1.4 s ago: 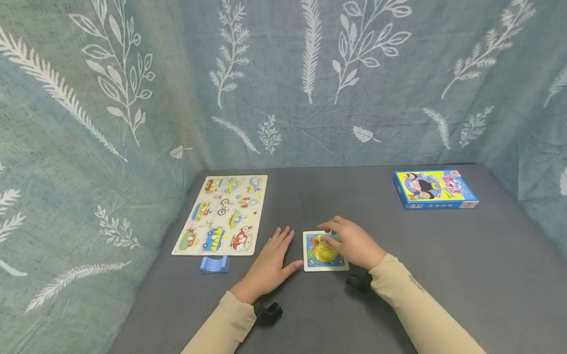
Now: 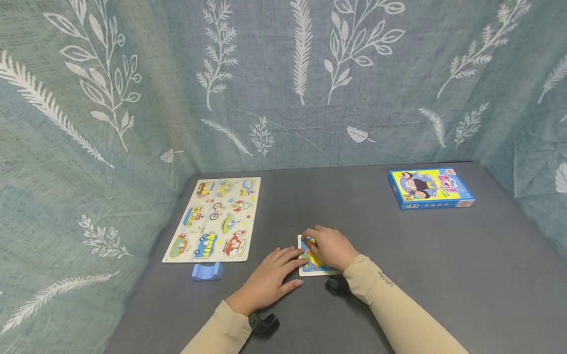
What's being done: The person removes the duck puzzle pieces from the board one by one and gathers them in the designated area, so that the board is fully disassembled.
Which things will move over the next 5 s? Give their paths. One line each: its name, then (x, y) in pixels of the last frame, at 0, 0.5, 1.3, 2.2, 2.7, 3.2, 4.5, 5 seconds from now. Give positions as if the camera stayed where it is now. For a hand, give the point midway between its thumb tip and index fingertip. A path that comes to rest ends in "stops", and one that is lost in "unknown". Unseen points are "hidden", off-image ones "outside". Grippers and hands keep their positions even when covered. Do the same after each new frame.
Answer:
blue and orange corner puzzle piece: (307, 240) (307, 239) (306, 242) (313, 237) (368, 232) hidden (369, 233) (369, 233)
yellow duck head puzzle piece: (319, 244) (319, 244) (319, 244) (319, 244) (319, 244) (319, 244) (318, 240) (356, 238)
right hand: (292, 241) (292, 240) (293, 241) (299, 233) (352, 226) (330, 224) (298, 241) (323, 219)

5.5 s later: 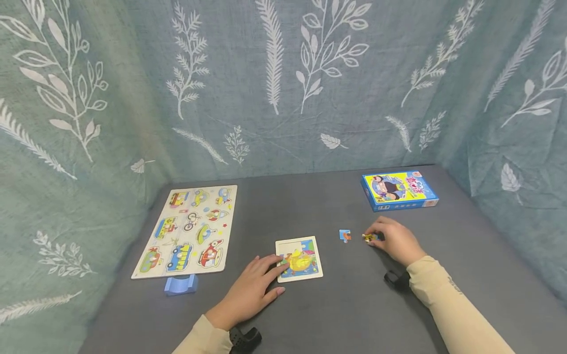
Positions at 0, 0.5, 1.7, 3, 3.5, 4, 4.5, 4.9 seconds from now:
blue, green and pink corner puzzle piece: (308, 245) (308, 245) (307, 244) (392, 232) stops
right hand: (354, 238) (352, 233) (289, 245) (379, 230) (375, 227) (281, 254) (275, 259) (275, 258)

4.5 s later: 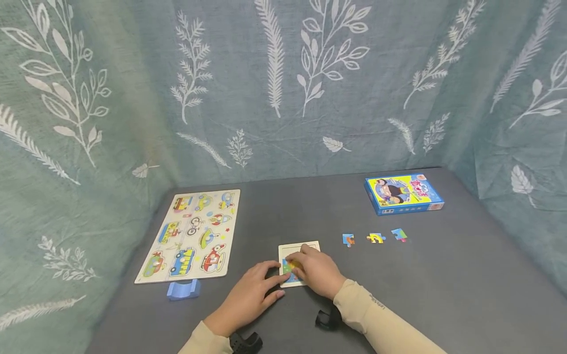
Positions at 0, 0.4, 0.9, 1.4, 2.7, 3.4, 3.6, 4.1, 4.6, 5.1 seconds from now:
blue, orange and yellow edge puzzle piece: (288, 265) (288, 265) (295, 265) (320, 242) hidden (352, 265) stops
yellow duck body puzzle piece: (300, 264) (300, 264) (300, 264) (300, 264) (300, 264) (297, 262) (311, 239) (377, 253) stops
right hand: (278, 263) (278, 262) (281, 265) (309, 241) (287, 255) (287, 258) (300, 238) (363, 247) stops

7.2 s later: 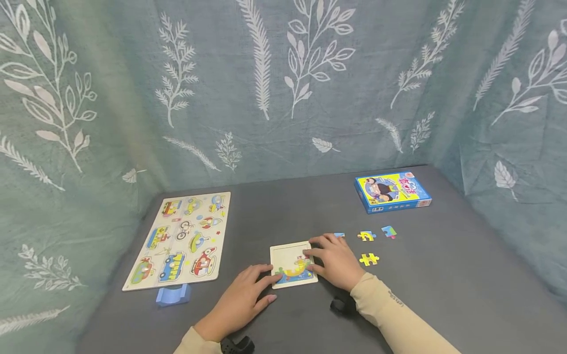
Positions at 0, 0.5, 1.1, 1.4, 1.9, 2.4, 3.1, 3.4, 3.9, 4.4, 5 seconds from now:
pink and yellow edge puzzle piece: (303, 260) (303, 260) (303, 260) (303, 260) (303, 260) (303, 260) (302, 261) (303, 265) (358, 233) (388, 253) (391, 254)
right hand: (292, 257) (290, 260) (348, 257) (353, 264) (350, 267) (340, 253) (288, 261) (289, 262) (339, 233) (369, 251) (372, 248)

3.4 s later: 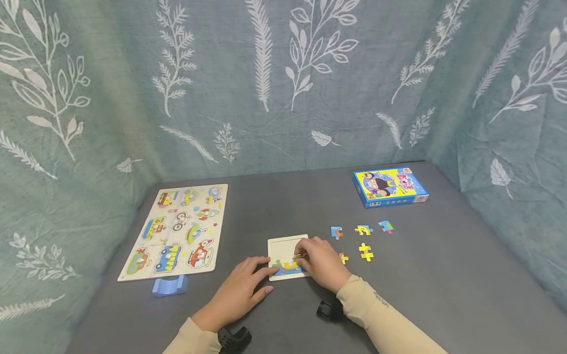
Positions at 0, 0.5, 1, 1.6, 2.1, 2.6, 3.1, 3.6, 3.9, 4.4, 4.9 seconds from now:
pink and yellow edge puzzle piece: (299, 259) (356, 228) (385, 249) stops
right hand: (285, 256) (337, 227) (366, 246) (369, 244) unknown

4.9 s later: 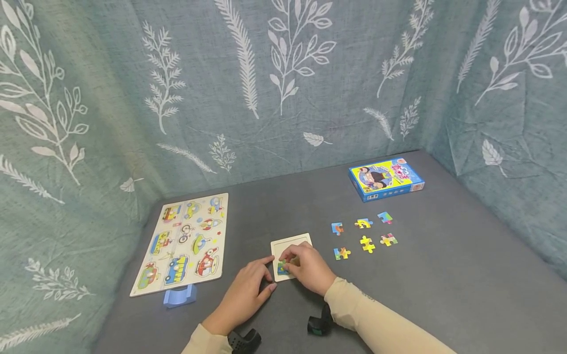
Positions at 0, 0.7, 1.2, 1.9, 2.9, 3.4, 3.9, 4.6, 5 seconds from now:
blue and green corner puzzle piece: (283, 267) (283, 265) (300, 247) (354, 287) (348, 281) (345, 278) (345, 278) hidden hidden
yellow and blue edge puzzle piece: (295, 267) (295, 267) (295, 267) (295, 267) (293, 267) (311, 242) (373, 271) (375, 269) (376, 268)
right hand: (271, 261) (275, 258) (289, 241) (336, 283) (277, 268) (296, 248) (356, 270) (293, 257) (293, 262)

